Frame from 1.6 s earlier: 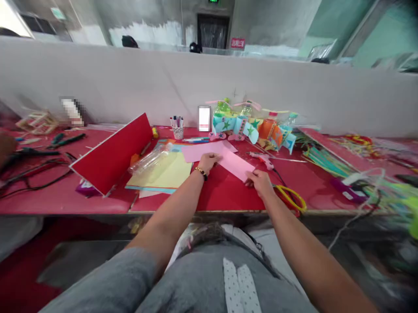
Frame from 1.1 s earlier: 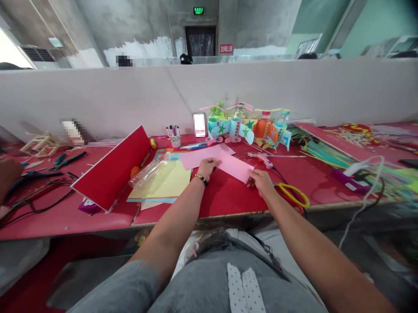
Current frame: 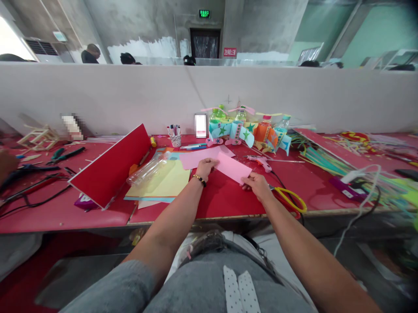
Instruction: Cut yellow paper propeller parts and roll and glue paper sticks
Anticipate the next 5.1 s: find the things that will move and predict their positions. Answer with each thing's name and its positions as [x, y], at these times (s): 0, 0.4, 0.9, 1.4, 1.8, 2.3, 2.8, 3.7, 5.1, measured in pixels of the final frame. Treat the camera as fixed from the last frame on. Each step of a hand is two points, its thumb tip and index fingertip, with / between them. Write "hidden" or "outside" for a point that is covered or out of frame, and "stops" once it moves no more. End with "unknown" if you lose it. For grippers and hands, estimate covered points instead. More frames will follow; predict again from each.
left hand: [221, 161]/[215, 165] [220, 160]/[215, 165] [223, 164]/[218, 166] [222, 165]/[220, 165] [220, 167]/[220, 163] [218, 164]/[216, 163] [216, 159]/[219, 161] [241, 175]/[239, 172] [232, 166]/[228, 166]
right hand: [242, 178]/[244, 180] [242, 179]/[243, 180] [246, 176]/[245, 178] [250, 176]/[249, 172] [254, 175]/[253, 173] [254, 177]/[254, 174] [248, 176]/[249, 172] [247, 175]/[248, 175] [247, 174]/[245, 177]

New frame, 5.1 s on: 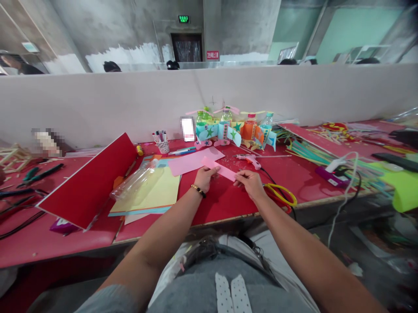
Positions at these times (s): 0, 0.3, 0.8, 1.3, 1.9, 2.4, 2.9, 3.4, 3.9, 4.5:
left hand: [221, 168]/[217, 168] [211, 162]/[206, 166] [209, 162]/[206, 166] [209, 161]/[205, 165] [225, 172]/[221, 173] [209, 161]/[206, 165] [233, 177]/[229, 175] [207, 161]/[203, 164] [225, 169]/[221, 170] [222, 168]/[220, 169]
right hand: [236, 175]/[235, 177] [236, 175]/[236, 177] [237, 173]/[237, 176] [236, 174]/[238, 178] [234, 177]/[236, 181] [235, 176]/[237, 180] [234, 176]/[236, 181] [234, 176]/[237, 181] [237, 174]/[238, 179] [230, 183]/[232, 188]

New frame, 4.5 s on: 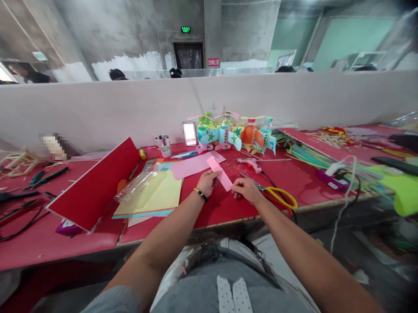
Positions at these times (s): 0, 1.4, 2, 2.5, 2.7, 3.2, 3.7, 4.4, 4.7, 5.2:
pink paper strip: [219, 173] [226, 184] [231, 190] [231, 193] [230, 194] [229, 194] [228, 195] [227, 196] stops
red and yellow scissors: [272, 192] [259, 222] [257, 221] [255, 221] [254, 222] [254, 223] [255, 224] [257, 225] stops
left hand: [223, 172]/[221, 173] [229, 183]/[229, 183] [234, 191]/[236, 190] [236, 191]/[238, 191] [237, 187]/[229, 191] [236, 187]/[231, 191] [235, 188]/[230, 192] [235, 189]/[230, 193] [235, 191]/[230, 193] [233, 193]/[234, 194]
right hand: [231, 186]/[233, 191] [262, 230]/[256, 228] [259, 225]/[252, 227] [258, 225]/[250, 228] [257, 226]/[251, 230] [256, 226]/[251, 231] [259, 227]/[253, 233] [262, 229]/[256, 234] [263, 232]/[257, 237] [262, 233]/[257, 240]

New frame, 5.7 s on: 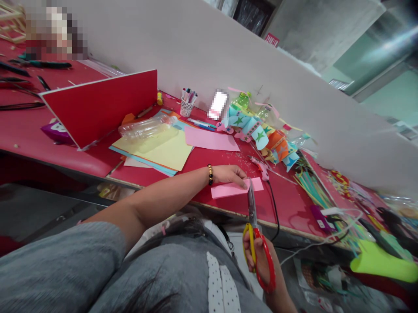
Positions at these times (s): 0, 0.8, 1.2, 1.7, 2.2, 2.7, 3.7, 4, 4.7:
pink paper strip: [235, 189] [233, 188] [232, 188] [228, 188] [228, 174] [231, 170] [240, 175] [240, 179] [245, 176]
red and yellow scissors: [255, 230] [254, 231] [253, 231] [253, 230] [265, 208] [259, 195] [276, 208] stops
left hand: [248, 190]/[247, 190] [244, 191]/[244, 192] [244, 191]/[244, 191] [245, 190]/[243, 190] [244, 160]/[239, 167] [239, 168]/[242, 165] [244, 162]/[237, 162] [245, 167]/[239, 166] [244, 163]/[240, 163]
right hand: [258, 237]/[245, 241] [257, 238]/[247, 246] [255, 237]/[246, 246] [255, 236]/[247, 245] [260, 215]/[261, 220] [259, 202]/[264, 202] [246, 182]/[245, 182] [247, 186]/[249, 182] [249, 189]/[248, 184]

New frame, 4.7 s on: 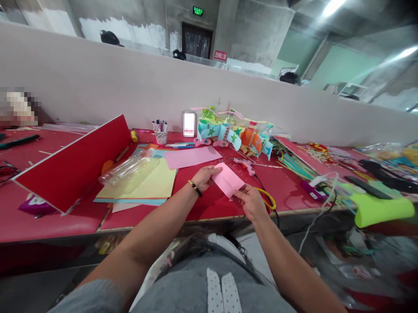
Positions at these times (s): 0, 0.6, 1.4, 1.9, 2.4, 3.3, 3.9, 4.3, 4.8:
pink paper strip: [228, 180] [224, 182] [226, 186] [227, 191] [227, 192] [227, 192] [223, 195] [220, 200] [225, 204]
red and yellow scissors: [265, 198] [252, 191] [252, 219] [247, 218] [246, 217] [246, 217] [247, 219] [253, 216] [252, 183]
left hand: [223, 169]/[221, 170] [223, 171]/[220, 171] [227, 173]/[223, 175] [230, 178]/[227, 179] [231, 179]/[226, 180] [231, 179]/[227, 180] [229, 181]/[227, 182] [230, 188]/[227, 188] [234, 197]/[234, 194]
right hand: [234, 190]/[233, 186] [254, 195]/[253, 191] [256, 234]/[250, 231] [248, 228]/[243, 229] [250, 228]/[242, 228] [250, 226]/[243, 230] [249, 231]/[247, 233] [252, 226]/[250, 228] [238, 197]/[247, 194]

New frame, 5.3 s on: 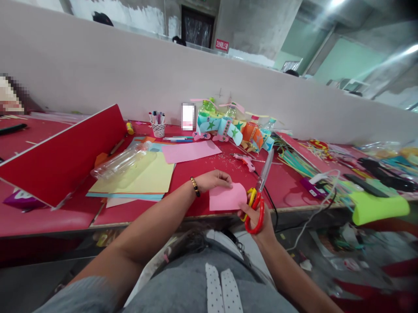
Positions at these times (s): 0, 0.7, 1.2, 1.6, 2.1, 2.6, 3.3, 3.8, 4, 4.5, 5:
pink paper strip: [228, 197] [244, 174] [224, 165] [223, 163] [223, 163] stops
red and yellow scissors: [259, 192] [288, 180] [258, 182] [249, 209] [245, 208] [246, 208] [246, 208] [245, 210] [245, 211] [245, 213] [253, 198]
left hand: [236, 188]/[231, 188] [232, 171]/[233, 177] [231, 169]/[230, 164] [231, 168]/[230, 161] [231, 169]/[231, 160] [233, 171]/[232, 162] [234, 172]/[233, 163] [233, 172]/[232, 162] [232, 173]/[231, 163] [230, 174]/[231, 166] [230, 173]/[230, 167]
right hand: [241, 202]/[249, 198] [262, 181]/[269, 182] [244, 186]/[247, 188] [247, 216]/[239, 216] [242, 213]/[236, 216] [243, 212]/[235, 217] [245, 210]/[236, 217] [244, 213]/[236, 220] [244, 213]/[237, 222] [245, 213]/[238, 226] [248, 207]/[253, 210]

